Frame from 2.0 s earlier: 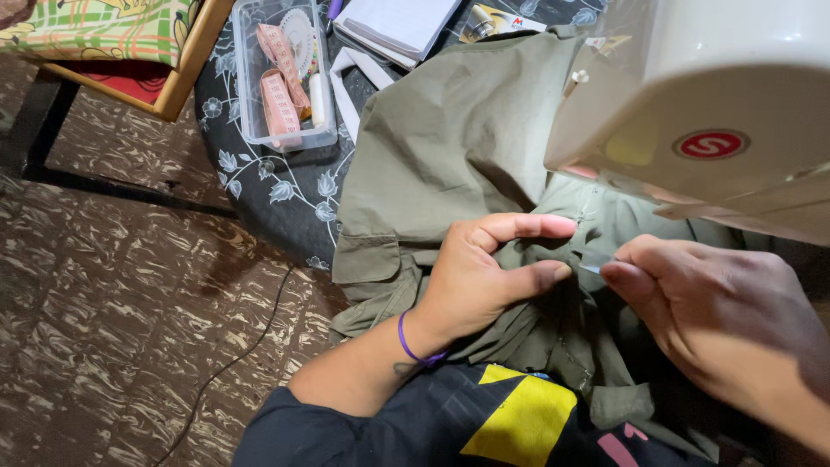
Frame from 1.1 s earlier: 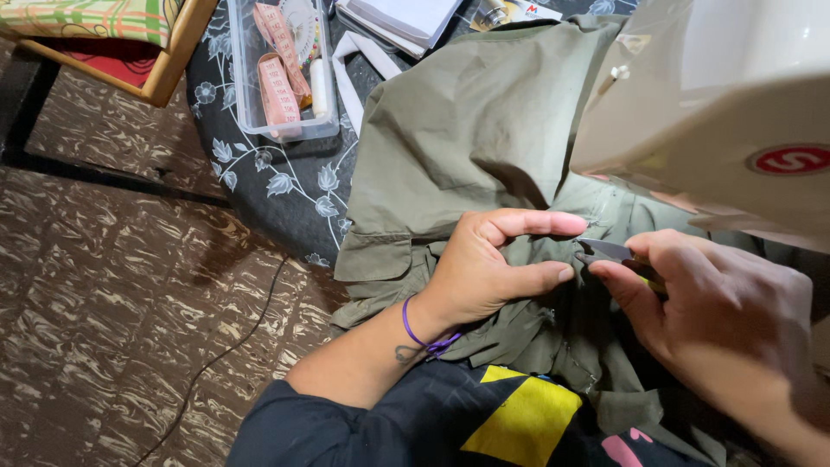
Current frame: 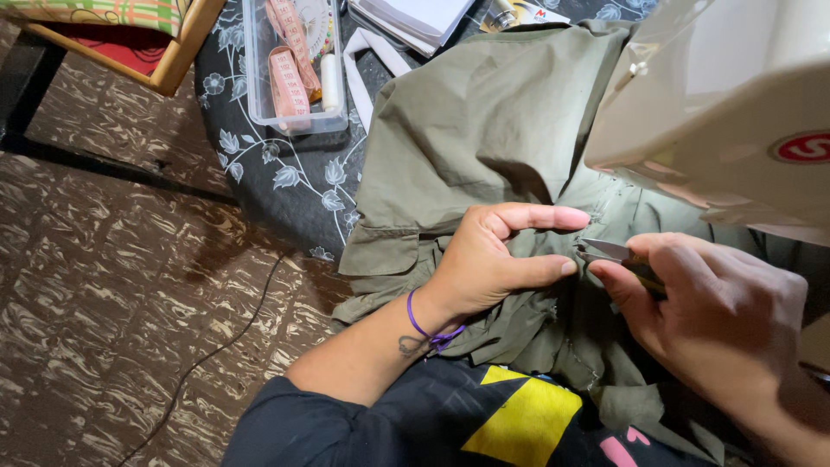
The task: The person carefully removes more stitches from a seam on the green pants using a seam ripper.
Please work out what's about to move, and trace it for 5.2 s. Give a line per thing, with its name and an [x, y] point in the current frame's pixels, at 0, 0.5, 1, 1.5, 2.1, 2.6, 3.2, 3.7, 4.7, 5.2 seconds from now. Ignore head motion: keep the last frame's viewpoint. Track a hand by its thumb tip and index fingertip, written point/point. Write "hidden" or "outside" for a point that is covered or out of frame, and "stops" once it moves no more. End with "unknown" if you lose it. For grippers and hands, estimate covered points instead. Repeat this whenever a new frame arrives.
left hand: [571, 267]/[581, 222] [573, 267]/[583, 222] [564, 243]/[578, 214] [573, 263]/[580, 217] [576, 264]/[584, 218] [565, 241]/[567, 215] [566, 243]/[562, 223] [565, 240]/[561, 235] [568, 248]/[581, 229] [575, 262]/[579, 230]
right hand: [602, 258]/[641, 258] [606, 252]/[646, 250] [612, 256]/[645, 256] [605, 255]/[644, 259] [604, 251]/[644, 251] [605, 268]/[646, 247] [591, 273]/[644, 288] [599, 265]/[643, 267] [598, 266]/[649, 275] [605, 258]/[641, 265]

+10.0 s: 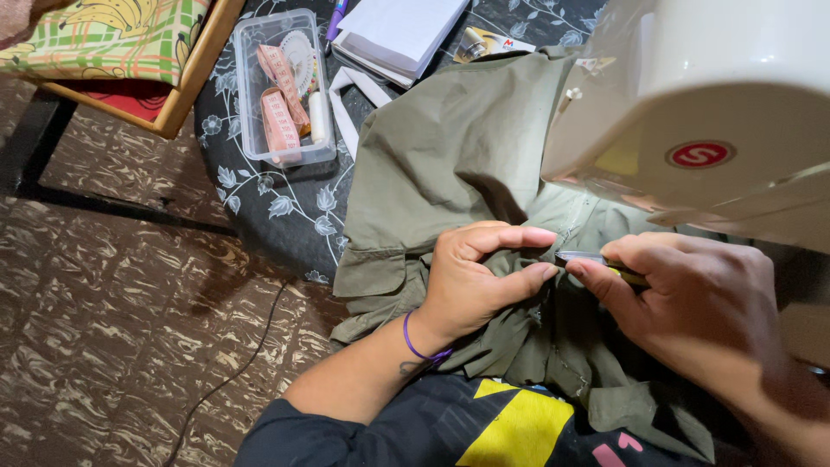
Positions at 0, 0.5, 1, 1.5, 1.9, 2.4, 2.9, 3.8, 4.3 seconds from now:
yellow-handled metal thread snips: [599, 259] [600, 260] [599, 259] [608, 261] [600, 259] [596, 259] [600, 263] [593, 276] [585, 275]
left hand: [554, 268]/[550, 243] [553, 267]/[549, 241] [554, 267]/[550, 243] [556, 269]/[549, 241] [544, 259]/[546, 239] [539, 253]/[547, 237] [547, 255]/[554, 239] [552, 250]/[550, 250] [571, 267]/[589, 230]
right hand: [579, 262]/[615, 273] [581, 260]/[618, 271] [579, 260]/[616, 271] [583, 258]/[619, 275] [581, 265]/[616, 267] [576, 269]/[612, 259] [578, 273]/[620, 267] [611, 260]/[584, 243] [615, 261]/[581, 257]

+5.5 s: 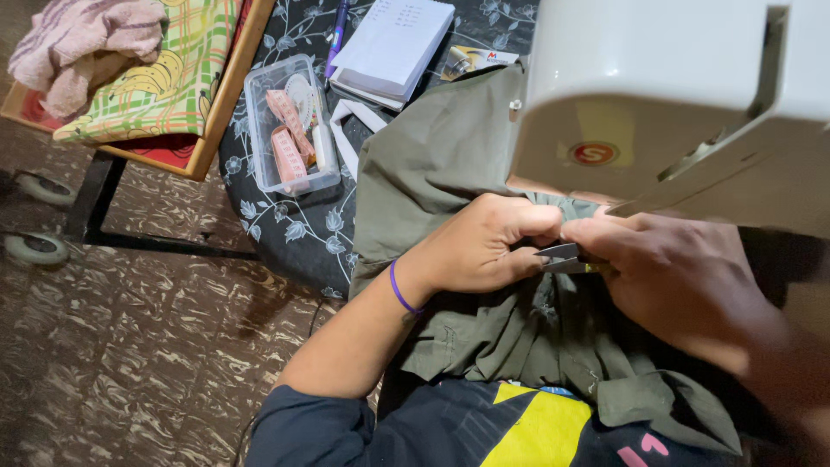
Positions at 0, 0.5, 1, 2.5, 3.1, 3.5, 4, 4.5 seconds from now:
yellow-handled metal thread snips: [576, 259] [572, 273] [579, 271] [584, 287] [623, 282] [584, 281] [578, 276] [573, 271]
left hand: [561, 254]/[531, 249] [536, 266]/[544, 256] [557, 276]/[529, 260] [538, 261]/[535, 257] stops
right hand: [609, 256]/[567, 238] [601, 267]/[552, 244] [609, 260]/[565, 246] [575, 276]/[585, 274] [597, 320]/[607, 266] [582, 293]/[606, 281] [572, 295]/[602, 267] [562, 280]/[596, 272]

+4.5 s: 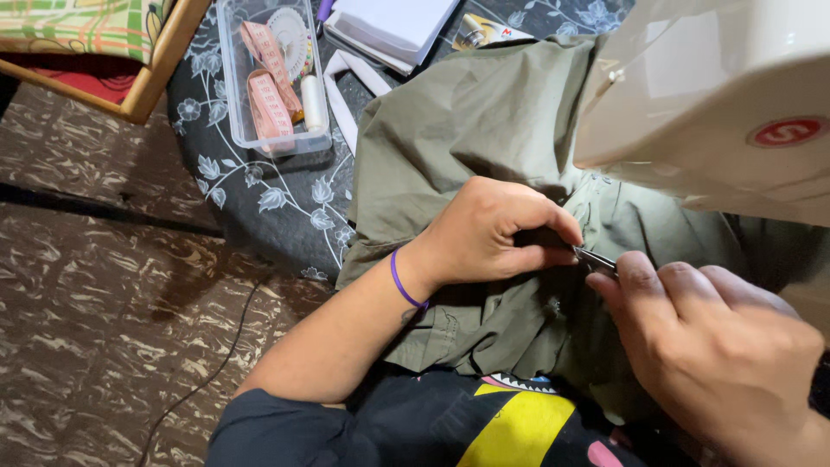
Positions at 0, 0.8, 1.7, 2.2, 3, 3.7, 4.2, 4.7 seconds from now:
yellow-handled metal thread snips: [606, 265] [648, 254] [618, 252] [622, 253] [632, 235] [620, 228] [598, 226] [593, 222]
left hand: [574, 258]/[574, 244] [574, 251]/[576, 244] [578, 247]/[596, 232] [574, 253]/[589, 241] [570, 255]/[582, 246] [579, 241]/[572, 240] [585, 241]/[578, 241] [590, 241]/[584, 244]
right hand: [593, 273]/[630, 267] [623, 266]/[669, 250] [605, 258]/[608, 253] [608, 256]/[611, 255] [614, 244]/[608, 241] [599, 224]/[585, 264] [578, 222]/[572, 271] [587, 219]/[572, 260]

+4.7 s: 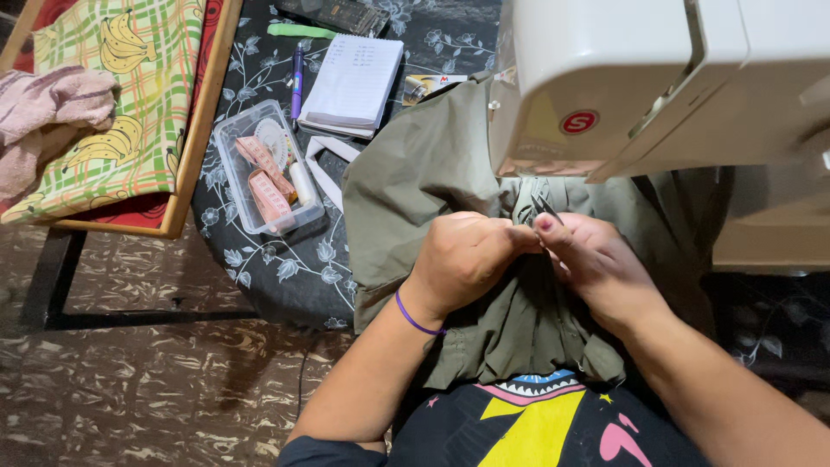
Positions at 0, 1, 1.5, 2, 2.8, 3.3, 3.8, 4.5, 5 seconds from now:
yellow-handled metal thread snips: [551, 217] [555, 224] [567, 230] [573, 249] [567, 251] [563, 250] [586, 238] [592, 228] [592, 231]
left hand: [533, 236]/[534, 240] [523, 232]/[525, 239] [520, 240]/[522, 243] stops
right hand: [544, 216]/[546, 255] [536, 232]/[544, 266] [583, 236]/[547, 254] [572, 266]/[589, 246] [584, 292]/[582, 231] [582, 294]/[576, 233] [584, 262]/[608, 222] [555, 234]/[575, 224] [557, 232]/[575, 226]

